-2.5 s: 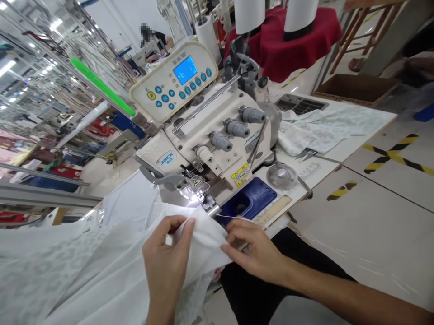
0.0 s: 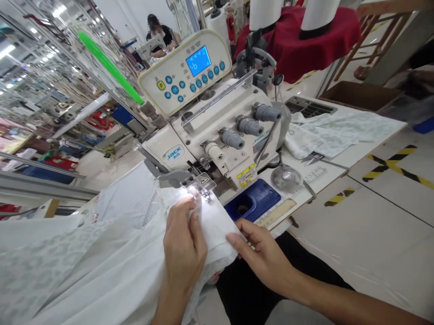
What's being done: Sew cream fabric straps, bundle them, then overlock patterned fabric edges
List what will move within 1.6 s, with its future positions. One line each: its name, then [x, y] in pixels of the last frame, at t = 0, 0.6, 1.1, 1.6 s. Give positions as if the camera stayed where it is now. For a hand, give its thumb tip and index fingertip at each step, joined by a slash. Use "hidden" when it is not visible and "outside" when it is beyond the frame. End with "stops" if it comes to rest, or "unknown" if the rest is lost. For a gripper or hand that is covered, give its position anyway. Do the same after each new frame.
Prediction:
cream leopard-print garment: [125, 266] [138, 274] [127, 271] [121, 262]
left hand: [197, 218]/[201, 207] [225, 259]/[235, 251] [216, 256]/[223, 250] [197, 234]/[206, 206]
right hand: [230, 234]/[238, 249] [232, 263]/[236, 276] [232, 255]/[242, 283] [221, 213]/[236, 242]

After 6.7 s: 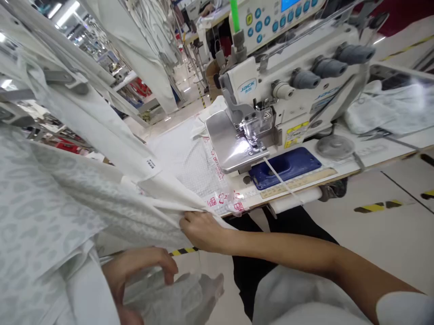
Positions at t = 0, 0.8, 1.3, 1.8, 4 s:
cream leopard-print garment: [115, 208] [188, 181] [174, 175] [166, 182] [200, 190]
left hand: outside/[165, 277] [233, 138]/[227, 147] [229, 142]/[226, 139] [167, 219]/[159, 204] unknown
right hand: [188, 230]/[187, 229] [285, 145]/[282, 149] [248, 175]/[245, 180] [277, 127]/[271, 132] [260, 180]/[257, 188]

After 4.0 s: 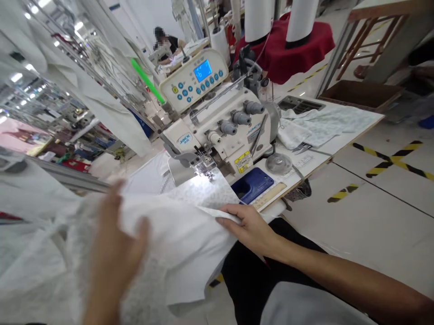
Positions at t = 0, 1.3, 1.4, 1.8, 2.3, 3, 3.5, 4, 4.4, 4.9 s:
cream leopard-print garment: [156, 253] [139, 227] [138, 227] [150, 222] [152, 219] [153, 224] [146, 217] [137, 230] [132, 232] [123, 242]
right hand: [217, 220]/[218, 228] [220, 224]/[228, 225] [221, 222]/[226, 219] [232, 207]/[241, 222] [227, 208]/[234, 220] [231, 211]/[235, 228] [219, 186]/[231, 202] [221, 210]/[228, 222] [223, 172]/[234, 185] [200, 243]/[211, 249]

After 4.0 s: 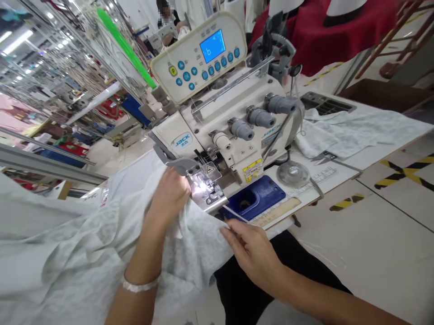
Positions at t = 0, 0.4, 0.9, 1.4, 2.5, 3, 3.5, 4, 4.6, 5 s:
cream leopard-print garment: [115, 253] [107, 257] [85, 285] [147, 273] [120, 282] [133, 251] [123, 243] [115, 251] [131, 243] [129, 247]
right hand: [223, 228]/[229, 243] [229, 184]/[241, 201] [194, 280]/[207, 288] [235, 216]/[243, 228] [244, 213]/[238, 218] [239, 245]/[230, 224] [231, 223]/[237, 231] [221, 245]/[230, 252] [236, 229]/[234, 237] [231, 230]/[229, 222]

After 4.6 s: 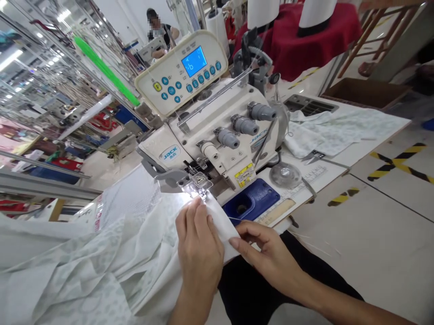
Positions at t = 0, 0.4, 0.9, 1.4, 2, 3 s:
cream leopard-print garment: [122, 266] [120, 271] [127, 282] [124, 296] [130, 294] [130, 290]
left hand: [209, 217]/[210, 201] [204, 227]/[212, 217] [223, 252]/[230, 243] [223, 253]/[232, 252] [225, 251]/[231, 254] [224, 252]/[227, 239]
right hand: [231, 239]/[231, 247] [227, 241]/[224, 232] [237, 247]/[226, 214] [236, 253]/[225, 222] [235, 254]/[222, 243] [232, 244]/[237, 236]

